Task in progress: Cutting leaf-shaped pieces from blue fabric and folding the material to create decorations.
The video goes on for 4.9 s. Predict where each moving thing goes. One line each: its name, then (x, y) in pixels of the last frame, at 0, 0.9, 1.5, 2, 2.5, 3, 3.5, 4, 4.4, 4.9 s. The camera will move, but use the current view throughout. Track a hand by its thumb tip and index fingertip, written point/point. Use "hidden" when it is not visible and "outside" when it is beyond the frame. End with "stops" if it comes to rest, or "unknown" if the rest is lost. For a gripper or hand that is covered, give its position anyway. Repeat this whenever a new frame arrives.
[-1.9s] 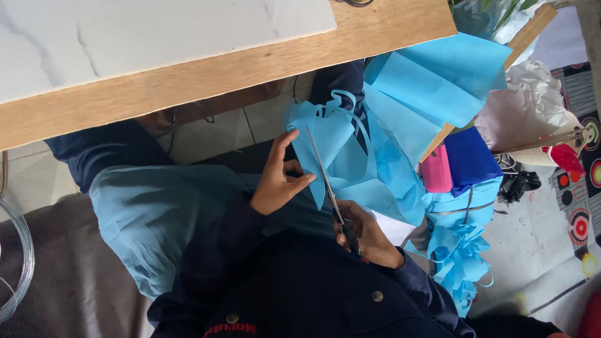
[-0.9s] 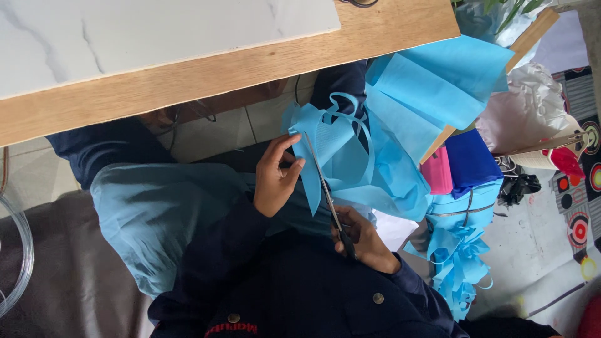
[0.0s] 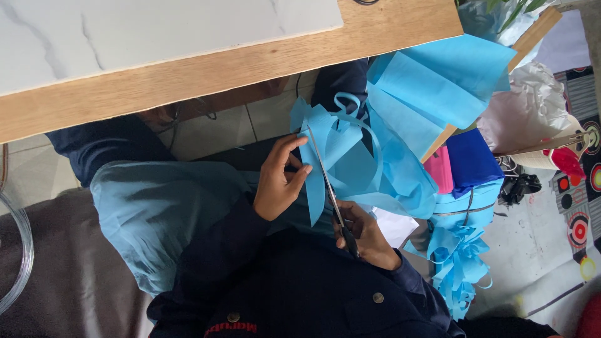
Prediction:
blue fabric sheet with cut-outs: (359, 169) (357, 170) (357, 172) (358, 171) (362, 171) (361, 171) (359, 171) (357, 174) (342, 180) (335, 175)
blue fabric leaf: (314, 181) (311, 185) (315, 190) (314, 191) (318, 196) (316, 198) (316, 199) (310, 203) (282, 223) (277, 225)
left hand: (306, 165)/(304, 138) (306, 166)/(306, 149) (310, 172)/(313, 150) (309, 172)/(310, 146) (314, 178)/(319, 153) (314, 179)/(318, 154) (315, 181)/(321, 156) (308, 183)/(318, 156) (284, 201)/(300, 178) (282, 204)/(301, 184)
right hand: (332, 244)/(331, 204) (335, 243)/(330, 205) (333, 242)/(329, 200) (334, 240)/(333, 198) (335, 237)/(329, 194) (334, 238)/(331, 194) (331, 235)/(330, 192) (344, 242)/(334, 196) (367, 246)/(338, 211) (364, 245)/(338, 206)

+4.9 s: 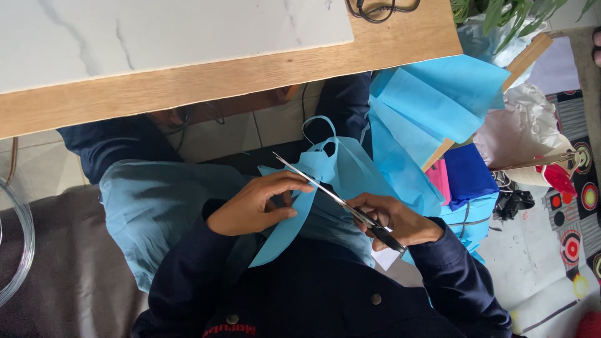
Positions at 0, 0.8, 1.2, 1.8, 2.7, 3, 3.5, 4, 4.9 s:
black-handled scissors: (349, 207) (349, 211) (347, 211) (449, 85) (341, 197) (349, 199) (349, 196) (346, 197) outside
blue fabric sheet with cut-outs: (355, 174) (359, 175) (359, 176) (342, 205) stops
blue fabric leaf: (287, 226) (285, 232) (281, 234) (287, 201) (319, 201) (328, 204) (329, 205) (328, 207) (297, 171)
left hand: (292, 207)/(312, 188) (293, 212)/(312, 195) (290, 214)/(310, 196) (284, 190)/(287, 171) (313, 179)/(313, 152) (323, 185)/(325, 157) (326, 186)/(328, 157) (324, 187)/(326, 159) (284, 160)/(260, 134)
right hand: (370, 248)/(344, 212) (372, 253)/(344, 214) (371, 252)/(345, 213) (425, 125)/(453, 88) (349, 243)/(338, 189) (353, 243)/(343, 195) (352, 240)/(342, 191) (345, 240)/(341, 190) (422, 33)/(440, 4)

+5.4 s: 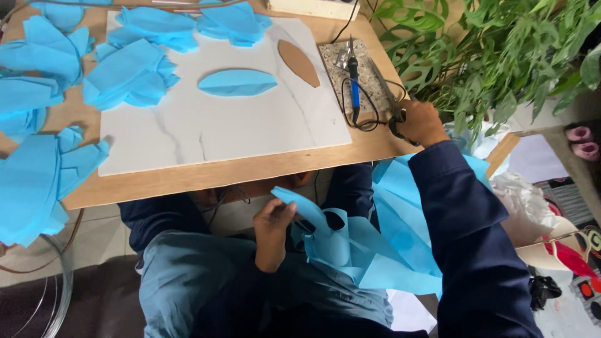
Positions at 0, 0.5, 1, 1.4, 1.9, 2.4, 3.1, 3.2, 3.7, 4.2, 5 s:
blue fabric leaf: (303, 207) (308, 198) (303, 202) (294, 205) (286, 201) (275, 195) (306, 209) (310, 210) (319, 210) (315, 219) (251, 107)
blue fabric leaf: hidden hidden hidden (337, 107) (318, 116) (314, 118) stops
left hand: (295, 204)/(294, 200) (297, 197)/(296, 200) (298, 205)/(296, 207) (280, 204)/(279, 201) (271, 203)/(266, 193) (264, 209)/(258, 205) (307, 217)/(298, 226) (312, 221)/(302, 227) (322, 231)/(311, 213) (312, 227)/(307, 219) (221, 108)/(216, 102)
right hand: (394, 125)/(397, 109) (353, 175)/(358, 162) (318, 215)/(327, 203) (348, 136)/(352, 138) (326, 139)/(326, 122) (352, 171)/(355, 159) (321, 200)/(309, 187) (319, 200)/(313, 187) (318, 215)/(318, 199) (321, 212)/(318, 191) (294, 113)/(286, 108)

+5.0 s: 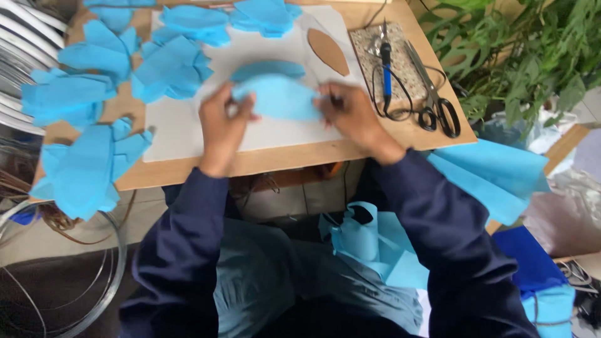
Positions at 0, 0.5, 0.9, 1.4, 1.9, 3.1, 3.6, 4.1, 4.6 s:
blue fabric leaf: (279, 98) (266, 67) (270, 72) (269, 73) (277, 70) (272, 63) (274, 66) stops
blue fabric leaf: (269, 69) (269, 69) (269, 76) (268, 77) (277, 69) (277, 63) (280, 65) (280, 66) (285, 65)
left hand: (251, 99)/(246, 94) (238, 57)/(237, 56) (240, 67)/(239, 65) (244, 74)/(239, 66) (271, 87)/(272, 68) (256, 74)/(258, 80) (256, 75)/(259, 79) (255, 72)/(257, 81) (259, 70)/(275, 68)
right hand: (321, 103)/(313, 98) (296, 60)/(296, 50) (296, 65)/(300, 51) (296, 67)/(300, 52) (332, 67)/(338, 49) (393, 157)/(408, 149) (389, 161)/(398, 148) stops

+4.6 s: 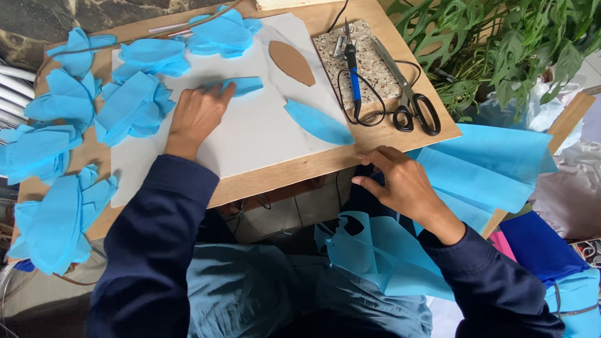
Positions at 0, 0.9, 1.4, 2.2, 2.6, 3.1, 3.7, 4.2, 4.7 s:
blue fabric leaf: (232, 87) (248, 81) (314, 186) (308, 196) (308, 196) (304, 194) (299, 195) stops
left hand: (214, 95)/(231, 90) (233, 94)/(236, 88) (297, 188)/(299, 184) (308, 209)/(297, 205) (310, 209)/(302, 210) (314, 210)/(302, 217) (306, 209)/(294, 226) (306, 213)/(300, 220) (303, 218)/(300, 216)
right hand: (356, 178)/(363, 163) (345, 180)/(353, 160) (314, 172)/(319, 170) (304, 171)/(308, 170) (304, 168)/(310, 166) (297, 162)/(304, 159) (296, 160)/(301, 162) (295, 161)/(301, 163) (290, 165)/(298, 163)

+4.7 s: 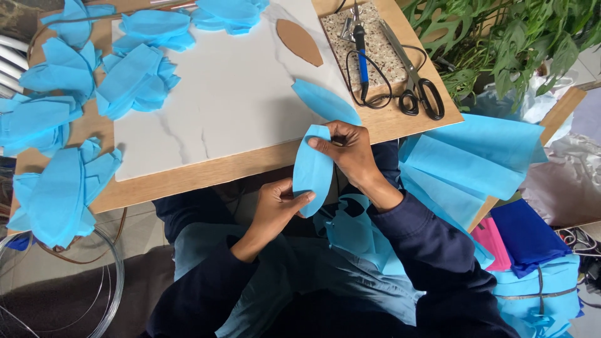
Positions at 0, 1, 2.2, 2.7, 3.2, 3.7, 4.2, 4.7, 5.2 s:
blue fabric leaf: (313, 171) (309, 173) hidden (240, 50) (238, 54) (228, 55) stops
blue fabric leaf: (326, 102) (326, 102) (326, 102) (326, 102) (326, 102) (327, 103) (324, 134) (301, 110) (290, 113)
right hand: (304, 142)/(312, 140) (302, 146)/(309, 139) (341, 158)/(340, 150) (350, 163)/(348, 153) (345, 162)/(343, 151) (354, 124)/(354, 112) (335, 125)/(335, 103) (321, 129)/(320, 135) (326, 116)/(332, 123)

